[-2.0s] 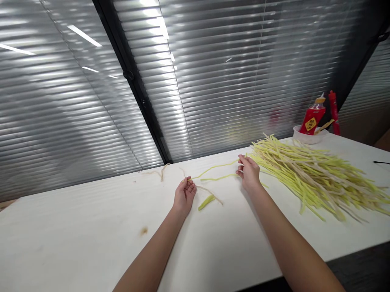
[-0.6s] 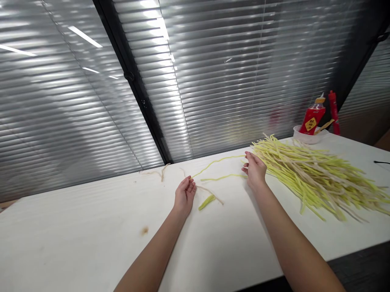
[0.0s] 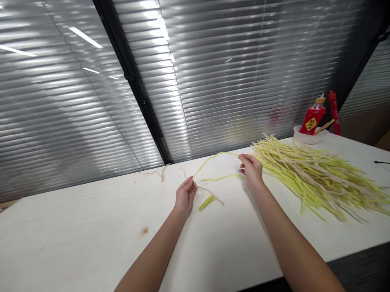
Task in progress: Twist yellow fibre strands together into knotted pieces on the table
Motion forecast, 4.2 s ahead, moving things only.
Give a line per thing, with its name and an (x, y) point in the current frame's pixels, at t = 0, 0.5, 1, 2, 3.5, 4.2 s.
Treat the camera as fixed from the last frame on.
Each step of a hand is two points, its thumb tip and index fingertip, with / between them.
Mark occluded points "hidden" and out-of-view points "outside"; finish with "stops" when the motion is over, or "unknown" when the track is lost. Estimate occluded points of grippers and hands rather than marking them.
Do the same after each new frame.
yellow fibre strand: (218, 153) (199, 153) (196, 159) (195, 163) (186, 172) (197, 169)
left hand: (192, 180)/(192, 177) (198, 181)/(197, 180) (198, 182)/(197, 181) (203, 186)/(204, 190) (201, 184)/(204, 188) (206, 187)/(208, 194)
right hand: (239, 156)/(241, 155) (216, 171)/(216, 169) (215, 171)/(216, 171) (204, 184)/(205, 186) (204, 186)/(197, 182) (204, 183)/(205, 184)

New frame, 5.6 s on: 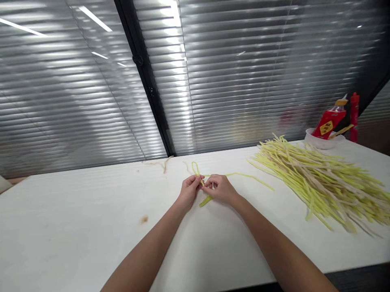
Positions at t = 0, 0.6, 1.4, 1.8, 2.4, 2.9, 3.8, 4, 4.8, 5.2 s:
yellow fibre strand: (197, 172) (203, 183) (206, 189) (208, 192) (208, 190) (210, 189) (211, 190) (212, 191) (201, 178) (201, 180)
left hand: (201, 176)/(204, 178) (206, 184)/(207, 190) (208, 191)/(208, 198) (209, 192)/(209, 199) (208, 191)/(208, 198) (209, 190)/(213, 195) (212, 190)/(217, 190) (213, 190)/(216, 193) (200, 176)/(203, 178) (202, 178)/(203, 180)
right hand: (205, 188)/(206, 190) (206, 178)/(202, 174) (209, 185)/(211, 183) (209, 184)/(216, 186) (211, 177)/(219, 182) (214, 172)/(220, 178) (214, 169)/(218, 176) (214, 169)/(220, 177) (208, 175)/(206, 176) (205, 186)/(199, 181)

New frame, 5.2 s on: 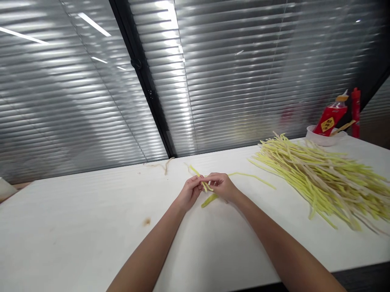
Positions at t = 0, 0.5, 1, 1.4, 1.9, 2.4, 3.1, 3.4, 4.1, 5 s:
left hand: (203, 178)/(204, 180) (205, 181)/(205, 184) (203, 177)/(207, 180) (203, 177)/(206, 176) (203, 179)/(208, 177) (207, 182)/(209, 177) (210, 185)/(211, 177) (210, 184)/(212, 177) (206, 179)/(207, 190) (196, 174)/(199, 174)
right hand: (206, 187)/(200, 181) (208, 192)/(202, 189) (209, 190)/(203, 188) (209, 188)/(203, 187) (209, 190)/(204, 189) (207, 189)/(206, 185) (206, 182)/(208, 179) (207, 180)/(206, 180) (206, 181)/(205, 187) (206, 179)/(205, 176)

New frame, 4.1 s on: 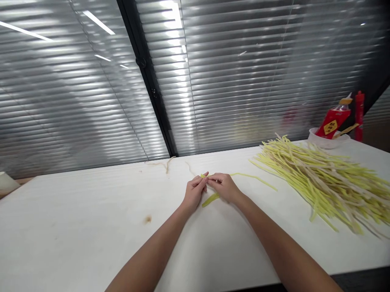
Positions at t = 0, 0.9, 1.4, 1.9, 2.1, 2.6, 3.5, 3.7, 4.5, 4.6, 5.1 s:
yellow fibre strand: (204, 177) (202, 176) (201, 178) (201, 178) (201, 177) (202, 177) (203, 177) (203, 178) (210, 183) (212, 186) (209, 197)
left hand: (207, 179)/(208, 190) (198, 173)/(201, 174) (196, 172)/(199, 175) (197, 172)/(200, 174) (197, 172)/(200, 174) (199, 173)/(201, 173) (199, 174)/(200, 172) (200, 176)/(198, 176) (206, 187)/(205, 187) (206, 191)/(208, 189) (201, 192)/(208, 191)
right hand: (207, 180)/(206, 186) (207, 178)/(207, 176) (207, 179)/(204, 180) (207, 179)/(205, 182) (208, 179)/(205, 183) (209, 179)/(206, 182) (211, 179)/(208, 181) (210, 179)/(207, 179) (222, 180)/(212, 174) (223, 180)/(213, 174) (223, 179)/(215, 175)

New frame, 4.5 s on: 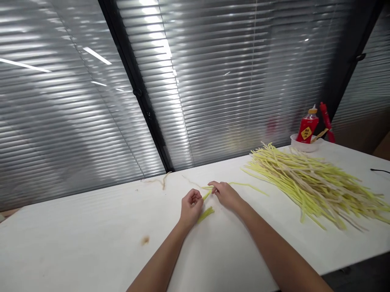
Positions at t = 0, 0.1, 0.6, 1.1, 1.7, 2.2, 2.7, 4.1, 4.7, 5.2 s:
yellow fibre strand: (206, 195) (208, 198) (206, 209) (210, 206) hidden hidden hidden hidden hidden hidden
short folded yellow fibre piece: (205, 214) (205, 214) (205, 214) (210, 210) hidden hidden outside hidden hidden hidden
left hand: (202, 199)/(201, 199) (203, 203)/(205, 201) (198, 205)/(205, 204) (208, 212)/(211, 207) (207, 213)/(212, 212) (129, 220)/(142, 213) (61, 237)/(70, 233) (286, 172)/(290, 173) (286, 165)/(290, 163) (272, 166)/(278, 166)
right hand: (218, 191)/(208, 186) (218, 191)/(209, 186) (219, 190)/(211, 187) (219, 191)/(211, 186) (214, 190)/(210, 189) (212, 190)/(209, 189) (210, 189)/(208, 190) (202, 192)/(205, 193) stops

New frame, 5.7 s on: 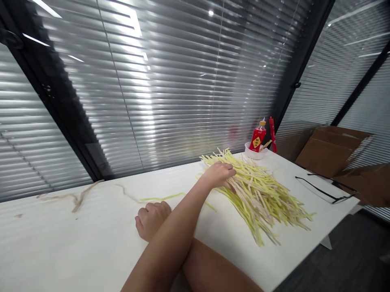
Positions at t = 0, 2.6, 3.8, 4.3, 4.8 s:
small bunch of yellow and beige strands: (232, 182) (165, 181) (171, 197) (177, 193) (176, 194)
left hand: (233, 183)/(231, 177) (167, 168)/(174, 174) (164, 216)/(169, 192) (174, 201)/(176, 185) (174, 199)/(178, 183)
right hand: (139, 219)/(144, 219) (153, 231)/(157, 233) (202, 192)/(197, 189) (210, 189)/(205, 183) (209, 187)/(203, 184)

